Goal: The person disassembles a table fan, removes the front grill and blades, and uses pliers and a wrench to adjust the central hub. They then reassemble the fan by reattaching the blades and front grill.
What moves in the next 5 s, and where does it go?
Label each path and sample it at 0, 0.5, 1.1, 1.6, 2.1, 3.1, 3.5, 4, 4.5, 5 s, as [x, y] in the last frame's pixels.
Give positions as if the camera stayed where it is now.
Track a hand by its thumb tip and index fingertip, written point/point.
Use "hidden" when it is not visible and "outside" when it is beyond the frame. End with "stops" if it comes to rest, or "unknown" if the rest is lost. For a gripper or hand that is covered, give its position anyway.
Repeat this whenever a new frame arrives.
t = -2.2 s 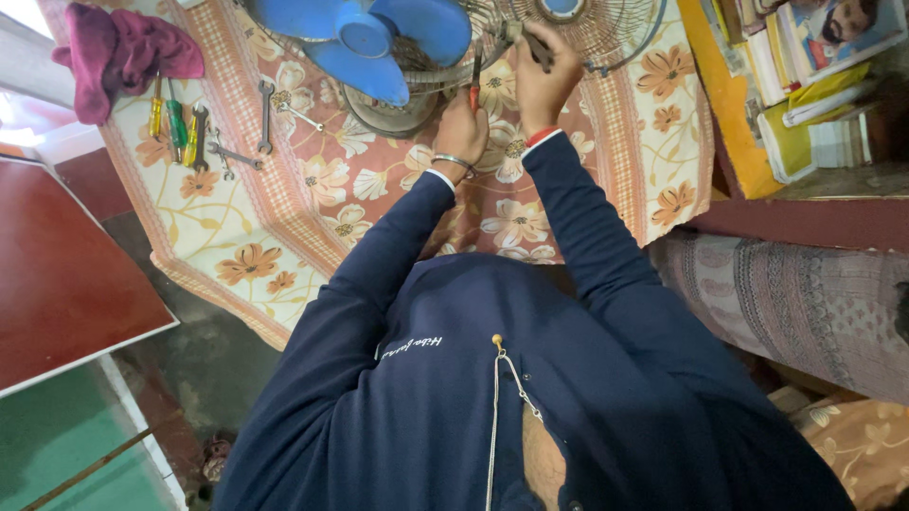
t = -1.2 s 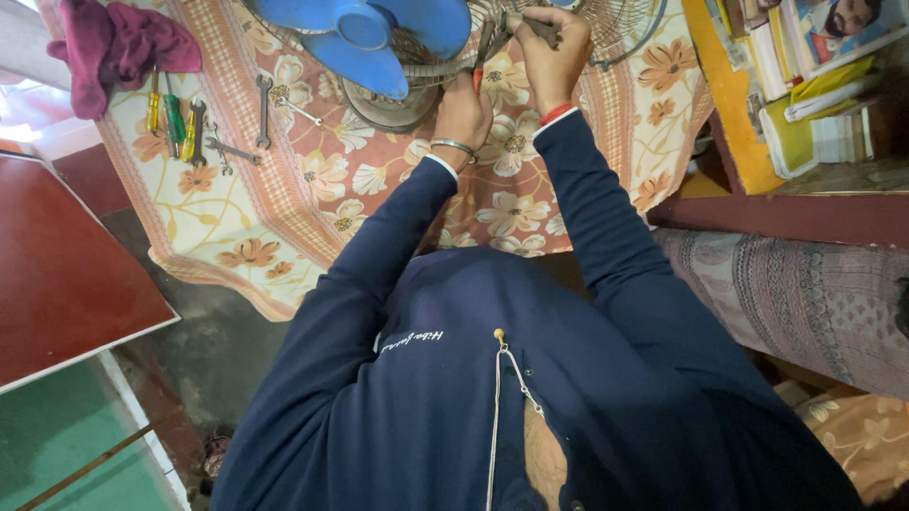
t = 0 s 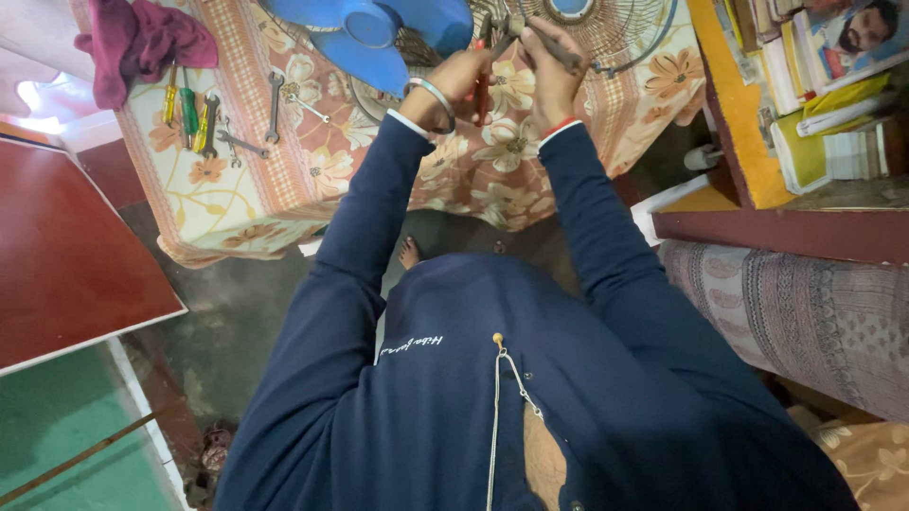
red-handled pliers: [483, 71] [466, 83] [466, 89] [466, 88] [470, 97] [471, 91] [473, 89] [468, 87] [474, 86] [482, 74]
dark metal wrench: [552, 48] [572, 40] [566, 20] [545, 12] [541, 42] hidden hidden [543, 25] [541, 47] [533, 65]
left hand: [488, 58]/[489, 77] [468, 91]/[474, 104] [468, 95]/[475, 112] [470, 99]/[475, 115] [472, 106]/[476, 121] [478, 108]/[466, 105] [480, 108]/[470, 103] [478, 107]/[468, 104] [480, 102]/[472, 88] [487, 98]/[476, 87]
right hand: [529, 32]/[534, 20] [544, 31]/[541, 27] [549, 13]/[534, 29] [522, 7]/[527, 30] [526, 32]/[530, 14] [533, 1]/[533, 15] outside/[542, 13] [530, 19]/outside [532, 37]/[533, 15] [525, 48]/[531, 25]

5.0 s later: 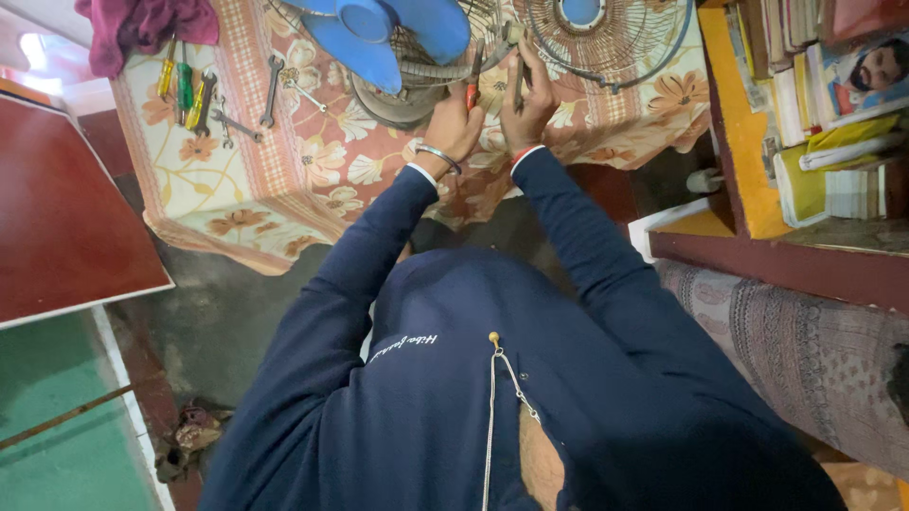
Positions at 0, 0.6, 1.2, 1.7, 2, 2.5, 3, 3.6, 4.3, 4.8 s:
red-handled pliers: [473, 82] [469, 76] [465, 70] [470, 68] [464, 73] [464, 71] [458, 67] [465, 63] [465, 56] [465, 55]
dark metal wrench: [521, 78] [522, 62] [515, 54] stops
left hand: [475, 107]/[466, 95] [471, 99]/[463, 91] [466, 93]/[458, 86] [475, 92]/[464, 93] [467, 63]/[469, 82] [469, 96]/[453, 90] [462, 93]/[446, 82] [472, 89]/[456, 83] [475, 65]/[471, 87] [476, 58]/[476, 74]
right hand: [515, 61]/[522, 39] [512, 51]/[520, 36] [495, 38]/[508, 29] [492, 35]/[507, 23] stops

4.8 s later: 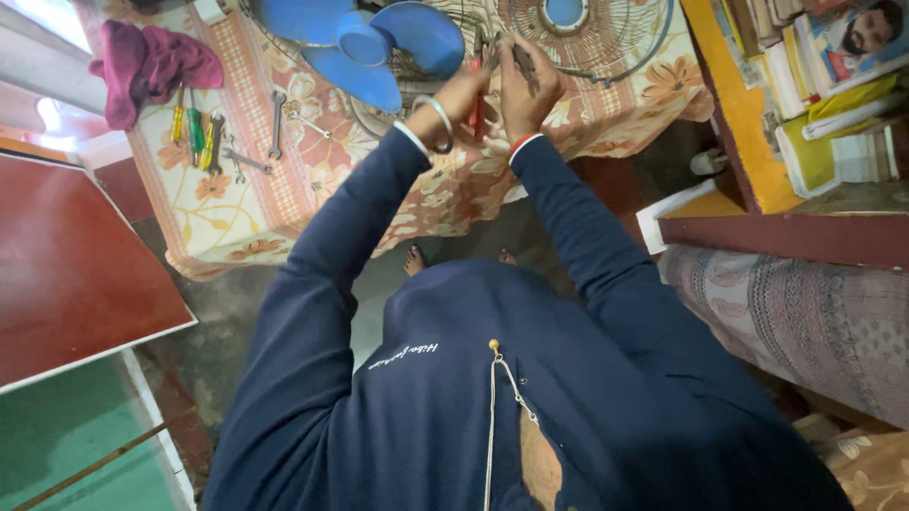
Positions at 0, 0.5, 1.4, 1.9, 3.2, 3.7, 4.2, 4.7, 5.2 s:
red-handled pliers: [477, 71] [476, 77] [474, 73] [473, 78] [471, 73] [478, 84] [480, 80] [487, 92] [477, 72]
left hand: [489, 73]/[490, 87] [486, 91]/[480, 100] [486, 82]/[483, 101] [484, 92]/[477, 98] [489, 86]/[481, 89] [488, 99]/[479, 106] [490, 100]/[482, 107] [502, 68]/[500, 87] [493, 121]/[493, 96]

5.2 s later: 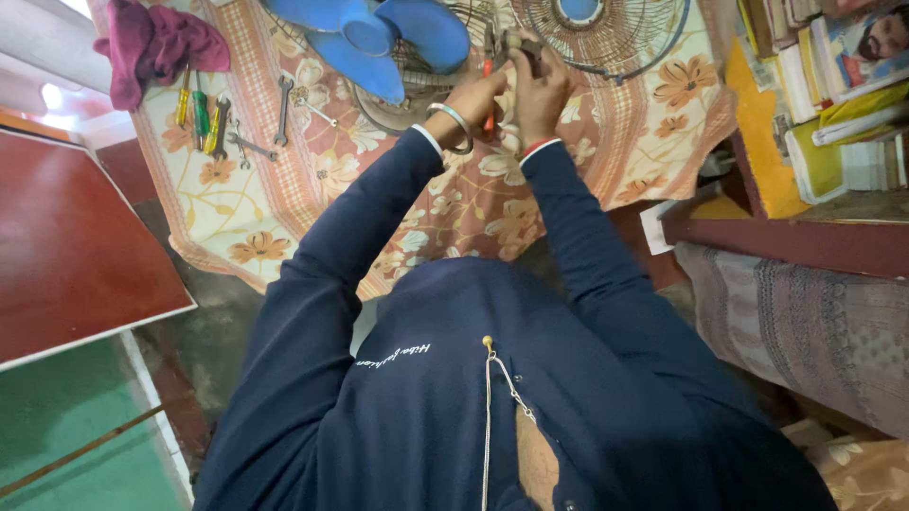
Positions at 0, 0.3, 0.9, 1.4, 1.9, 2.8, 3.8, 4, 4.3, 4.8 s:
red-handled pliers: [489, 68] [486, 73] [479, 85] [486, 80] [487, 74] [486, 71] [489, 77] stops
dark metal wrench: [530, 51] [532, 55] [529, 56] [531, 58] [528, 58] [524, 82] [540, 62] [533, 48] [535, 52] [537, 56]
left hand: [503, 119]/[504, 93] [494, 88]/[486, 107] [487, 102]/[471, 106] [495, 97]/[486, 106] [499, 90]/[492, 100] [500, 88]/[506, 100] [500, 93]/[493, 100] stops
right hand: [514, 51]/[519, 40] [515, 52]/[522, 35] [510, 52]/[519, 47] [512, 53]/[520, 50] [512, 54]/[515, 48] [539, 65]/[535, 40] [543, 59]/[546, 74] [544, 55]/[543, 77] [541, 52]/[539, 74] [540, 56]/[540, 58]

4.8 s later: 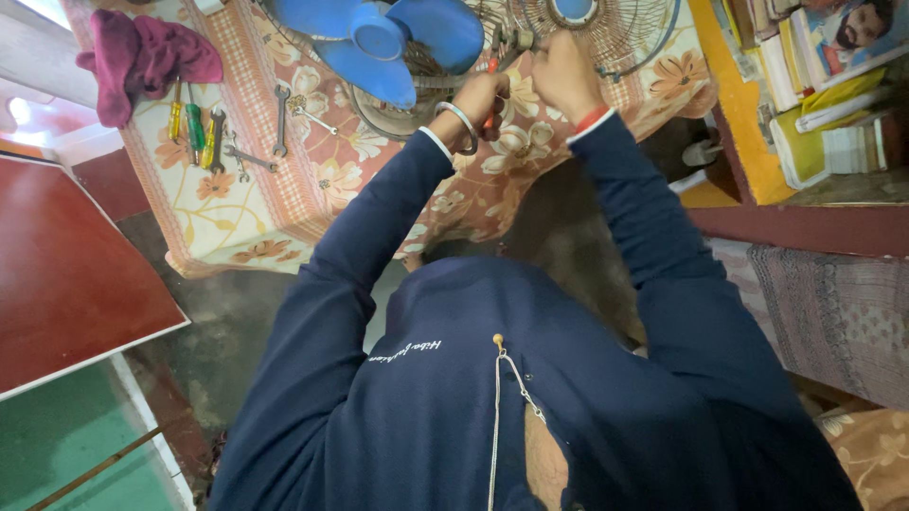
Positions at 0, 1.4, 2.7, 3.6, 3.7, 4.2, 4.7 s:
red-handled pliers: [494, 68] [487, 67] [491, 64] [497, 59] [499, 57] [493, 59] [480, 142]
dark metal wrench: [538, 48] [539, 43] [533, 53] [532, 47] [534, 43] [506, 72] [549, 89]
left hand: [504, 88]/[498, 95] [499, 85]/[493, 90] [504, 82]/[498, 90] [511, 77]/[505, 88] [511, 75]/[506, 85] [506, 76]/[499, 87] [487, 149]/[485, 167]
right hand: [542, 48]/[541, 50] [543, 46]/[549, 37] [534, 63]/[539, 36] [513, 76]/[542, 37] [514, 80]/[544, 36] [511, 78]/[513, 53] [539, 91]/[537, 94]

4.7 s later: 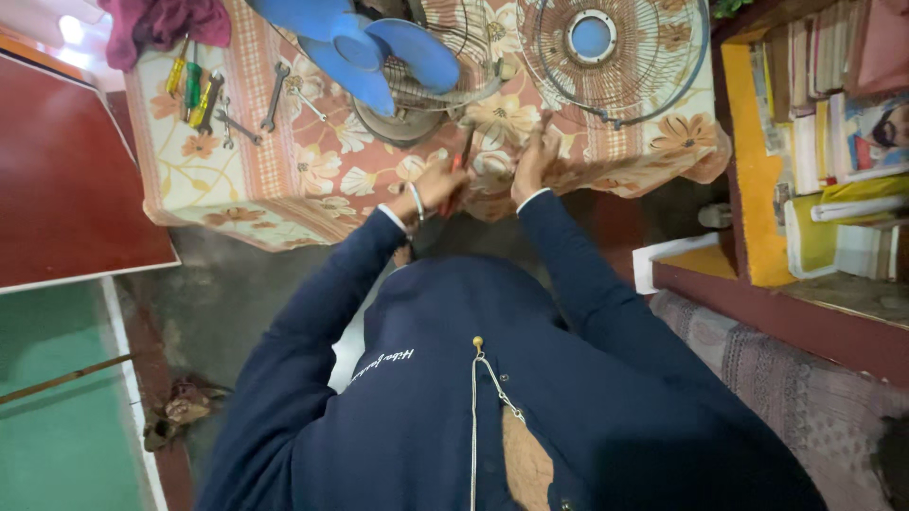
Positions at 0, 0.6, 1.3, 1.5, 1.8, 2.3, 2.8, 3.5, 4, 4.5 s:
red-handled pliers: [459, 165] [272, 168] [238, 164] [219, 152] [217, 140] [183, 83] [70, 70] stops
dark metal wrench: [543, 126] [464, 132] [370, 157] [346, 163] [294, 125] [287, 116] [279, 115] [237, 67] [250, 59] [248, 52]
table fan with blue blades: [364, 53] [364, 53] [290, 44] [83, 31] stops
left hand: [467, 172]/[462, 189] [321, 175]/[321, 180] [319, 177]/[334, 170] [312, 167]/[328, 164] [293, 154]/[292, 152] [256, 90]/[238, 79] [289, 102]/[301, 103] [288, 62]/[298, 66] [288, 52]/[301, 62] [309, 51]/[316, 58]
right hand: [532, 127]/[532, 129] [457, 128]/[456, 136] [445, 123]/[451, 126] [351, 167]/[352, 164] [292, 125]/[289, 121] [287, 127]/[285, 115] [274, 119]/[275, 101] [235, 69]/[235, 53] [249, 64]/[251, 45] [252, 59]/[248, 38]

